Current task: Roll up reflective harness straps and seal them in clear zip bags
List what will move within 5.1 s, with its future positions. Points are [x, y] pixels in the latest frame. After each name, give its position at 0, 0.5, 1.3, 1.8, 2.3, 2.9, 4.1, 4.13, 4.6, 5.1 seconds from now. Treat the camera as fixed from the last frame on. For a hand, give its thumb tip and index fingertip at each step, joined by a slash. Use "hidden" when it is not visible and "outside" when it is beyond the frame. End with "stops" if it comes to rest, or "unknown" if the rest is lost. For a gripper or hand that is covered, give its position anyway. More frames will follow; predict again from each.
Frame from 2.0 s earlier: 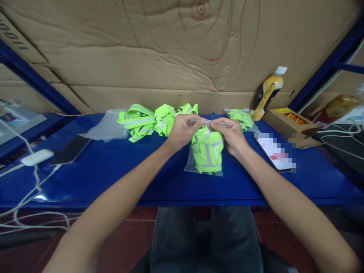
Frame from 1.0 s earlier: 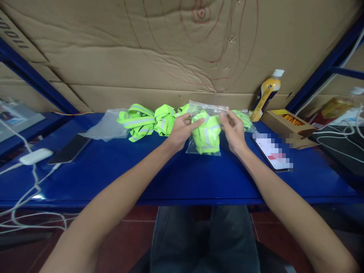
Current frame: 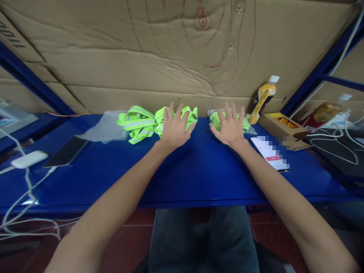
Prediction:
neon reflective harness with black buckle: [187, 117] [187, 117] [186, 120] [198, 113] [207, 117] [203, 118] [201, 118] [201, 118] [199, 112] [198, 116]
left hand: [194, 124]/[190, 113] [189, 123]/[183, 114] [195, 137]/[187, 124] [191, 111]/[191, 116] [199, 128]/[199, 122] [187, 113]/[189, 115] [200, 122]/[195, 112] [199, 121]/[195, 111] [180, 109]/[178, 108] [180, 109]/[181, 110]
right hand: [210, 124]/[218, 110] [210, 128]/[217, 115] [204, 130]/[202, 121] [205, 124]/[207, 111] [214, 118]/[216, 116] [207, 122]/[210, 109] [209, 122]/[216, 105] [211, 120]/[216, 107] [224, 109]/[221, 104] [209, 122]/[204, 116]

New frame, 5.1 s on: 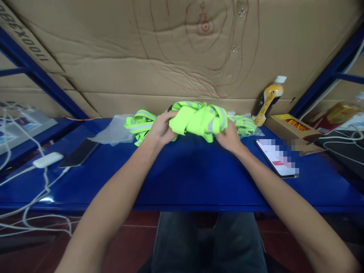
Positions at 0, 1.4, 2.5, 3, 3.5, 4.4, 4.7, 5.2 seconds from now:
neon reflective harness with black buckle: [198, 120] [208, 120] [207, 115] [203, 124] [203, 138] [203, 136] [196, 121] [218, 117]
left hand: [182, 112]/[184, 113] [197, 130]/[193, 118] [196, 124]/[187, 106] [202, 119]/[194, 118] [196, 125]/[186, 124] [200, 124]/[197, 116] [168, 103]/[166, 98] [176, 107]/[174, 104]
right hand: [212, 125]/[207, 119] [223, 108]/[227, 111] [232, 108]/[231, 104] [219, 116]/[227, 95] [212, 122]/[216, 122] [214, 122]/[209, 117] [224, 109]/[224, 114] [242, 101]/[239, 103]

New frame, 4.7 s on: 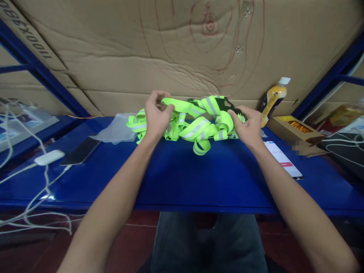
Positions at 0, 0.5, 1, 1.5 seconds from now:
neon reflective harness with black buckle: [199, 121] [222, 118] [217, 110] [213, 129]
left hand: [172, 103]/[170, 98] [179, 107]/[178, 104] [195, 118]/[191, 107] [209, 123]/[211, 110]
right hand: [228, 110]/[228, 115] [246, 102]/[243, 104] [249, 96]/[242, 108] [221, 112]/[221, 117]

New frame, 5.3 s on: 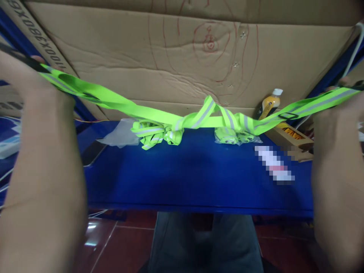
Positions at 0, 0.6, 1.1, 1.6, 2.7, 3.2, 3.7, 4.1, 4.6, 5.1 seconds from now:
neon reflective harness with black buckle: hidden hidden [192, 141] [202, 143] [206, 142] [198, 140] [209, 141] [201, 144] [204, 141] [199, 140]

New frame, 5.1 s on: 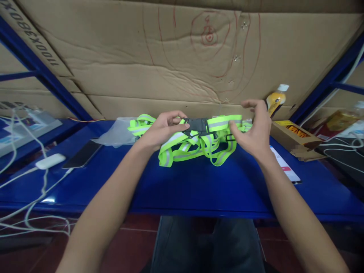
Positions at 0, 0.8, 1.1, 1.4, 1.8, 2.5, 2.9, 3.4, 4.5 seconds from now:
neon reflective harness with black buckle: [198, 139] [200, 140] [195, 140] [206, 134] [204, 139] [206, 139] [203, 138] [197, 144] [202, 148]
left hand: [193, 128]/[186, 123] [207, 124]/[198, 132] [198, 127]/[197, 125] [207, 133]/[205, 127] [204, 138]/[206, 130] [208, 131]/[197, 142] [200, 126]/[200, 125] [208, 139]/[200, 137] [212, 148]/[205, 139]
right hand: [232, 121]/[239, 107] [217, 130]/[207, 117] [208, 137]/[204, 123] [222, 132]/[210, 124] [222, 134]/[209, 121] [208, 149]/[212, 145] [212, 141]/[211, 145] [215, 140]/[203, 131] [211, 149]/[198, 128]

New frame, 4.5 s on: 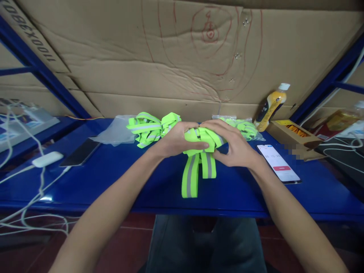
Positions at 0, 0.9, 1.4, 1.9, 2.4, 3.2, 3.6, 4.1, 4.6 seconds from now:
neon reflective harness with black buckle: [201, 146] [204, 152] [199, 150] [194, 150] [206, 132] [205, 141] [205, 143] [201, 142] [202, 139]
left hand: [212, 147]/[205, 138] [218, 173]/[211, 137] [207, 130]/[202, 144] [207, 138]/[204, 142] [210, 143]/[208, 124] [204, 133]/[198, 137] [203, 133]/[203, 130] [204, 128]/[202, 139] [201, 131]/[202, 128]
right hand: [211, 147]/[198, 126] [198, 155]/[200, 141] [200, 149]/[204, 138] [199, 152]/[199, 137] [208, 133]/[212, 122] [209, 131]/[206, 134] [198, 151]/[205, 144] [203, 147]/[202, 137] [208, 142]/[202, 132]

